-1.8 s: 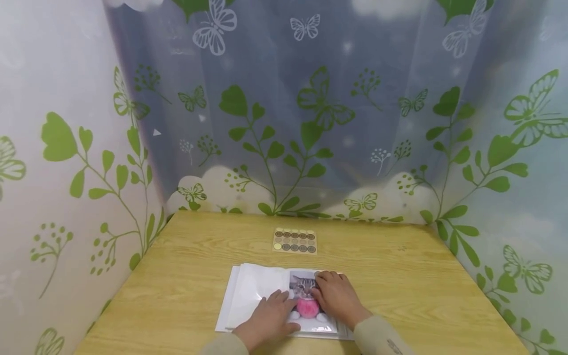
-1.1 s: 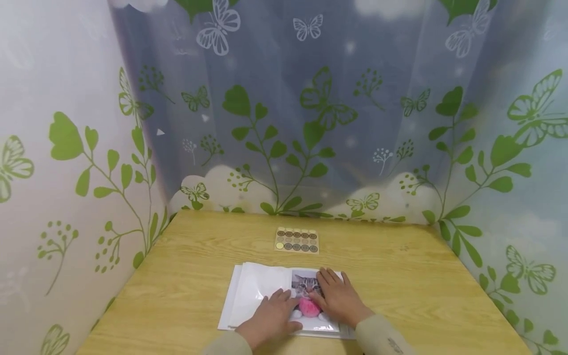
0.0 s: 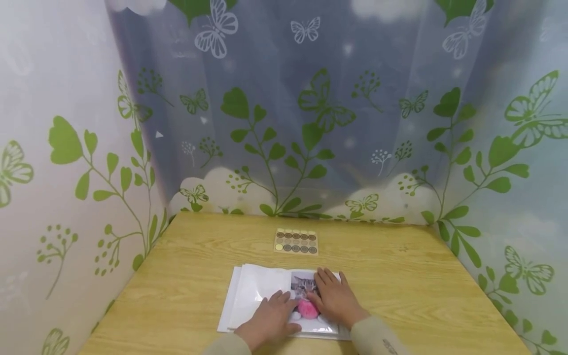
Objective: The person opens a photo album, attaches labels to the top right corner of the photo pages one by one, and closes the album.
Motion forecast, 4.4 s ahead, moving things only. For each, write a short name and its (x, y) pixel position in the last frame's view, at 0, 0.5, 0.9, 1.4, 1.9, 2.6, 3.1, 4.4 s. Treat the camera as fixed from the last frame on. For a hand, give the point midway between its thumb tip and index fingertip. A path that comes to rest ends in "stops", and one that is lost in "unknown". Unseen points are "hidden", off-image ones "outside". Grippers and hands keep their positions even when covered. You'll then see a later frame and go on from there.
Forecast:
left hand: (300, 307) (300, 307) (300, 307) (300, 306) (310, 304) (321, 312) (320, 308) (289, 287)
right hand: (310, 277) (314, 281) (319, 280) (336, 278) (338, 278) (338, 287) (334, 289) (331, 293)

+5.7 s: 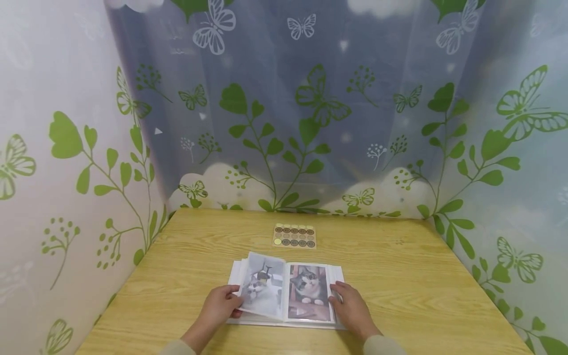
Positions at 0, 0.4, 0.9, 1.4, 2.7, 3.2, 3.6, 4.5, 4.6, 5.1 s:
left hand: (244, 288) (240, 295) (240, 298) (234, 289) (269, 231) (274, 238) (277, 242) (271, 234) (272, 234) (274, 239)
right hand: (329, 285) (328, 286) (329, 286) (333, 280) (319, 240) (313, 245) (313, 246) (314, 235) (314, 234) (319, 239)

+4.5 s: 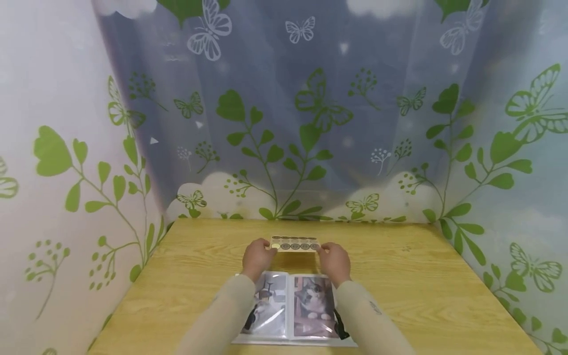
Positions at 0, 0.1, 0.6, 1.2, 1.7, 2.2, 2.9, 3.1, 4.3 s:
yellow sheet of round labels: (296, 244) (296, 244) (299, 245) (302, 253) (306, 260) (306, 263) (302, 264) stops
round gray label: (286, 247) (286, 247) (289, 252) (292, 261) (297, 267) (299, 268) (299, 270) hidden hidden
left hand: (274, 244) (274, 243) (276, 250) (284, 259) (288, 264) (290, 265) (292, 268) stops
right hand: (318, 244) (318, 243) (324, 248) (328, 256) (331, 265) (333, 269) (301, 268) (298, 269) (295, 273)

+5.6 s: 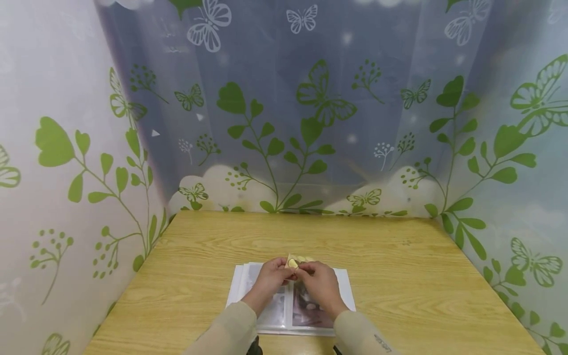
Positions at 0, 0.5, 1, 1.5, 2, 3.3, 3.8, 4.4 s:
yellow sheet of round labels: (301, 261) (303, 258) (302, 256) (299, 260) (295, 250) (290, 249) stops
round gray label: hidden (299, 270) (302, 266) (314, 259) (317, 263) (309, 266) (301, 266) (292, 265)
left hand: (296, 263) (295, 261) (290, 262) (285, 259) (278, 248) (280, 262) (273, 286) (267, 294)
right hand: (296, 264) (299, 264) (302, 261) (311, 253) (315, 259) (310, 260) (304, 260) (294, 258)

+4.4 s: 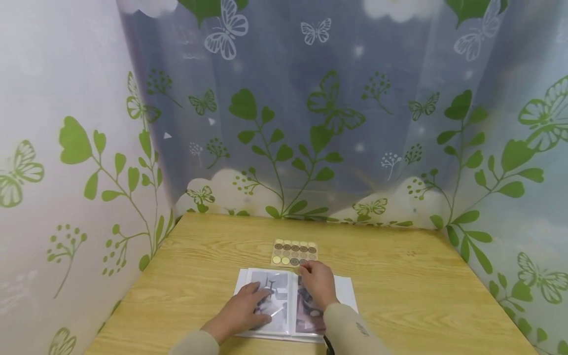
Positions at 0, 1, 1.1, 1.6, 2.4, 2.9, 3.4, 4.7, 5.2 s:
round gray label: (297, 270) (288, 269) (287, 269) (284, 276) hidden hidden hidden (284, 277) (284, 277)
right hand: (299, 263) (289, 262) (288, 263) (284, 273) (281, 281) (280, 280) (277, 280) (280, 287) (280, 283)

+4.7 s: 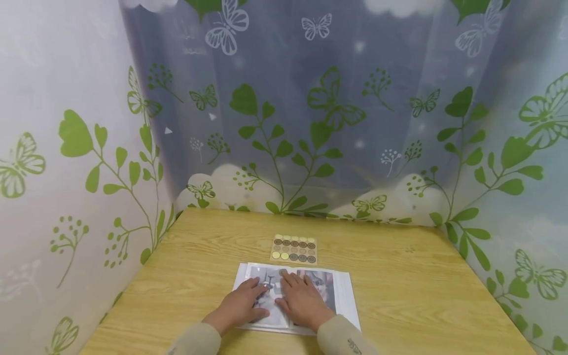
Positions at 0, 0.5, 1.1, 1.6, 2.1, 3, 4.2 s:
left hand: (269, 294) (270, 294) (269, 294) (270, 294) (269, 293) (270, 294) (258, 261)
right hand: (279, 282) (279, 278) (278, 274) (272, 276) (271, 282) (283, 280) (327, 264)

